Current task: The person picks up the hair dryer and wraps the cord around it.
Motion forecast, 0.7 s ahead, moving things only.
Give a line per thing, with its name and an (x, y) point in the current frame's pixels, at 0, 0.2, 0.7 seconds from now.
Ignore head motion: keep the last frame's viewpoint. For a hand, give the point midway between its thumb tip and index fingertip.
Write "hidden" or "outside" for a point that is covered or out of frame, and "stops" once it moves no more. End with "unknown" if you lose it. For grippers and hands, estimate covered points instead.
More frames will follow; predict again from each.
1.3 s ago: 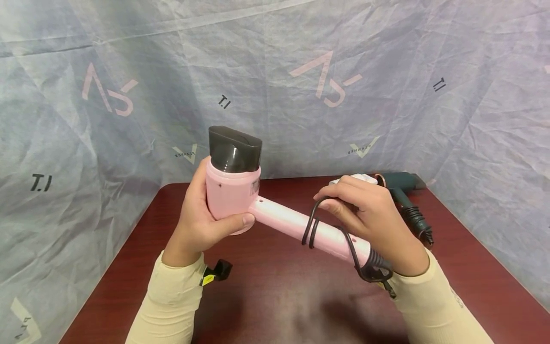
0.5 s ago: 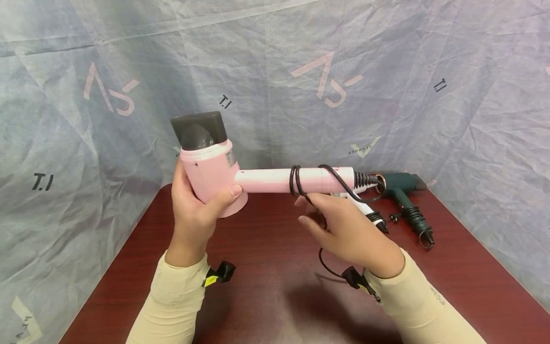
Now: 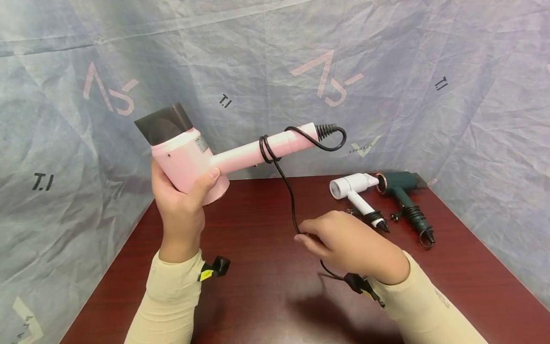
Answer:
pink hair dryer with black cord: (219, 164) (218, 164) (235, 168)
left hand: (200, 154) (198, 154) (217, 157)
right hand: (310, 242) (311, 249) (317, 254)

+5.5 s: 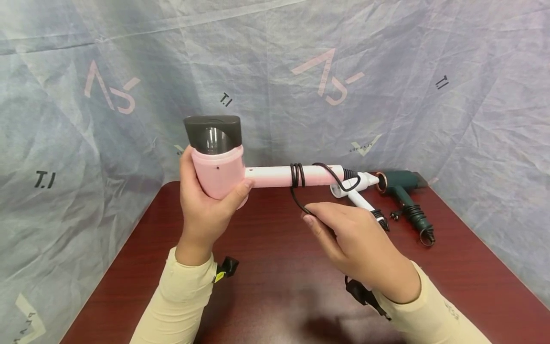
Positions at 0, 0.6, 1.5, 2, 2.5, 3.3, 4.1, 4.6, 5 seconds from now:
pink hair dryer with black cord: (249, 177) (269, 196) (264, 215) (262, 210) (260, 197) (248, 178) (249, 177) stops
left hand: (230, 161) (252, 175) (249, 188) (247, 184) (241, 172) (226, 162) (228, 160) stops
right hand: (305, 219) (315, 215) (312, 221) (303, 212) (331, 200) (290, 217) (298, 234) (309, 242) (311, 240)

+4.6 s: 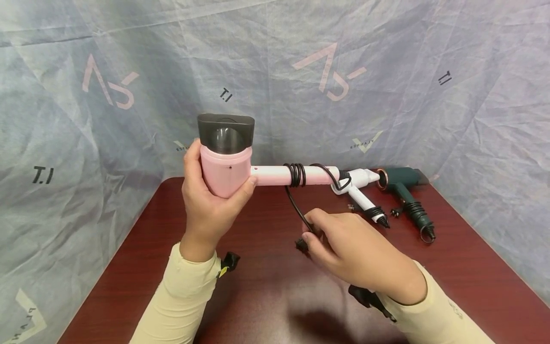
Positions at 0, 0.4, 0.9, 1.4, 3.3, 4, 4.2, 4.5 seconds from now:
pink hair dryer with black cord: (255, 175) (252, 172) (263, 182) (271, 193) (258, 193) (226, 164) (224, 163) hidden
left hand: (231, 158) (230, 157) (244, 163) (255, 171) (235, 167) (201, 150) (197, 148) unknown
right hand: (309, 239) (311, 236) (324, 203) (330, 195) (311, 214) (284, 241) (287, 243) unknown

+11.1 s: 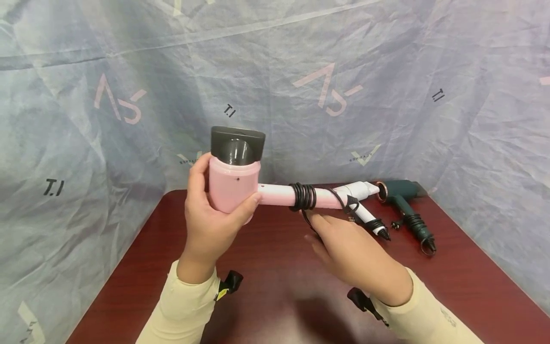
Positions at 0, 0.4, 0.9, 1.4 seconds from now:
pink hair dryer with black cord: (262, 193) (267, 200) (267, 230) hidden
left hand: (239, 175) (248, 179) (264, 206) unknown
right hand: (309, 231) (307, 228) (284, 254) unknown

